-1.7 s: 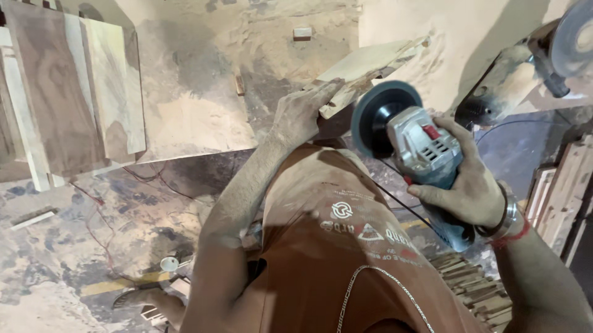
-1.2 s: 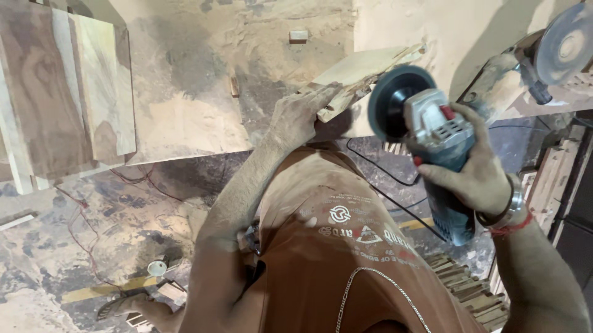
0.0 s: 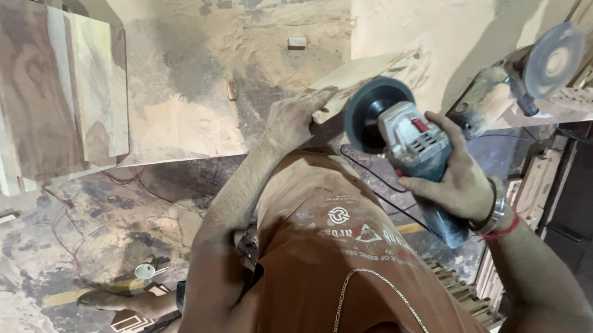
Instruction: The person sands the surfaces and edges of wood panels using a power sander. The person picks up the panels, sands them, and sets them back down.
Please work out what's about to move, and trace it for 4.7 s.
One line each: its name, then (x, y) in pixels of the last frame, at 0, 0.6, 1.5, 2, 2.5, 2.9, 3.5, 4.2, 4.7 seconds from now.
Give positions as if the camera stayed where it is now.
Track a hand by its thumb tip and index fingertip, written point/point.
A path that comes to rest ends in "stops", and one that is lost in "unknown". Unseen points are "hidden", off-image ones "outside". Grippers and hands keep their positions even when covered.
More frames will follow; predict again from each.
teal handheld disc sander: (414, 148) (401, 154) (452, 140) (411, 157) (450, 148) (467, 143) (463, 146) (471, 143) (457, 140)
grooved wood panel with dark stripe: (357, 81) (360, 78) (358, 90) (353, 86) (355, 93) (356, 95) (354, 94) (353, 95) (347, 94)
left hand: (313, 120)/(334, 86) (326, 128)/(335, 90) (316, 126)/(336, 93) (305, 128)/(334, 94) (323, 127)/(331, 96) (325, 145)/(331, 102) (325, 144)/(328, 104) (326, 145)/(327, 106) (322, 132)/(329, 101)
right hand: (404, 188)/(428, 116) (397, 194)/(419, 123) (437, 179)/(466, 109) (405, 200)/(435, 126) (440, 183)/(477, 111) (446, 180)/(486, 109) (444, 185)/(485, 110) (452, 181)/(492, 108) (439, 180)/(478, 106)

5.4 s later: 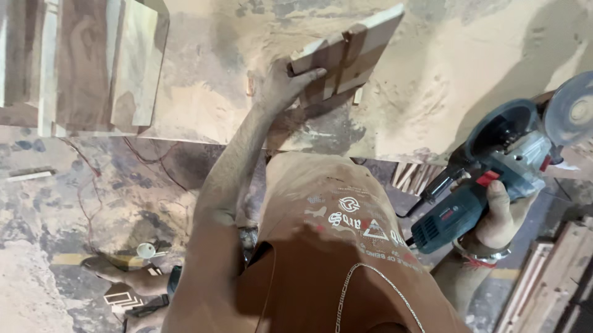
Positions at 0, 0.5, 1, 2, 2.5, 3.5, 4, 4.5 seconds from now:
teal handheld disc sander: (491, 176) (483, 172) (459, 173) (434, 159) (434, 160) (402, 173) (368, 129) (371, 101)
grooved wood panel with dark stripe: (345, 57) (306, 60) (301, 78) (315, 96) (331, 93) (325, 93) (323, 86) (319, 85)
left hand: (320, 73)/(308, 71) (318, 118)/(331, 98) (319, 128)/(329, 106) (289, 136)/(269, 133) (313, 115)/(278, 88) (306, 92)/(295, 54) (296, 123)/(287, 62) (297, 125)/(288, 66)
right hand: (491, 184)/(498, 169) (482, 182)/(494, 168) (463, 177)/(471, 164) (435, 166)/(444, 146) (431, 166)/(455, 144) (392, 177)/(427, 168) (350, 136)/(388, 126) (354, 108)/(390, 96)

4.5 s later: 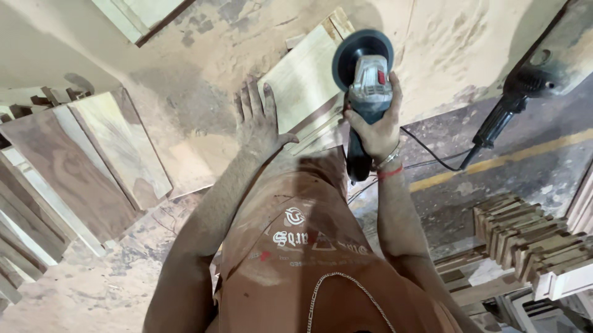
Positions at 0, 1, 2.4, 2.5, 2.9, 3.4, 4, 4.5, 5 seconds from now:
teal handheld disc sander: (368, 93) (351, 65) (361, 109) (360, 96) (375, 110) (358, 103) (370, 90) (370, 117) (356, 79)
grooved wood panel with dark stripe: (306, 85) (303, 84) (316, 82) (314, 82) (318, 81) (314, 82) (316, 82) (315, 81) (309, 81)
right hand: (349, 113)/(392, 72) (333, 93)/(378, 45) (343, 134)/(385, 98) (340, 120)/(388, 84) (353, 130)/(397, 100) (341, 129)/(382, 91) (349, 109)/(400, 76) (347, 139)/(399, 116) (345, 105)/(391, 72)

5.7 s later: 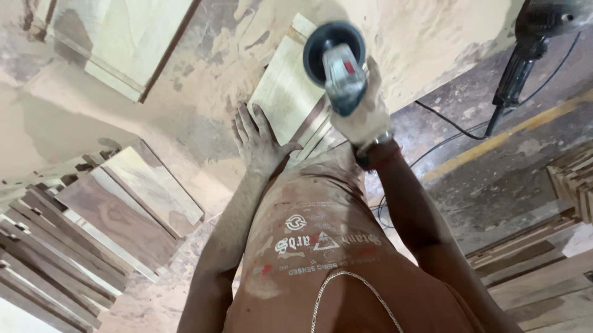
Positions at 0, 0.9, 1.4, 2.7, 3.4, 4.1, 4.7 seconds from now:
teal handheld disc sander: (342, 79) (335, 105) (399, 79) (388, 78) (387, 75) (392, 73) (395, 75)
grooved wood panel with dark stripe: (295, 93) (300, 78) (270, 110) (236, 95) (216, 111) (231, 137) (229, 142)
left hand: (302, 147)/(252, 105) (295, 114)/(247, 66) (237, 139)/(226, 128) (216, 145)/(204, 144) (186, 136)/(181, 125) (185, 171)/(184, 136) (189, 185)/(187, 150)
right hand: (334, 100)/(377, 57) (335, 140)/(358, 86) (381, 108)/(432, 48) (373, 96)/(408, 60) (375, 108)/(407, 52) (379, 108)/(413, 50) (381, 110)/(415, 49)

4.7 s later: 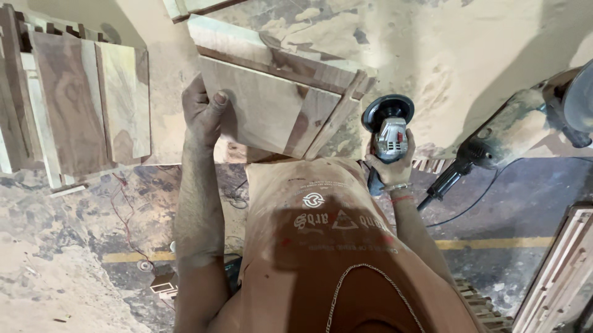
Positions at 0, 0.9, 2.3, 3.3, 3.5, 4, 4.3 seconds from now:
teal handheld disc sander: (389, 139) (452, 112) (445, 110) (453, 102) (469, 109) (451, 102) (453, 106)
grooved wood panel with dark stripe: (276, 91) (261, 102) (267, 94) (214, 106) (225, 101) (212, 103) (217, 104)
left hand: (223, 97)/(227, 75) (209, 110)/(215, 86) (234, 104)/(236, 97) (196, 91)/(221, 73) (192, 101)/(219, 81) (214, 94)/(245, 81) (245, 101)/(275, 96)
right hand: (367, 158)/(409, 130) (438, 111)/(483, 111) (433, 103)/(476, 99) (440, 92)/(487, 89) (453, 99)/(499, 98) (439, 95)/(480, 92) (440, 100)/(492, 91)

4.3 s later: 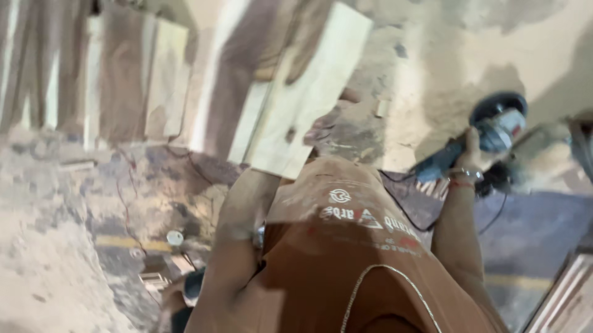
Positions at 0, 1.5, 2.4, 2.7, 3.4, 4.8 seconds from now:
teal handheld disc sander: (482, 137) (485, 142) (504, 145) (514, 132) (520, 131) (500, 155)
grooved wood panel with dark stripe: (278, 83) (292, 90) outside outside outside hidden
pale grooved wood panel with grey grain: outside outside outside outside outside (359, 76)
left hand: (300, 88)/(324, 92) (303, 107)/(322, 123) outside outside outside (322, 85)/(313, 80)
right hand: (470, 129)/(521, 129) (474, 134)/(515, 149) (489, 138)/(532, 141) (496, 127)/(544, 124) (504, 121)/(541, 118) (489, 150)/(523, 158)

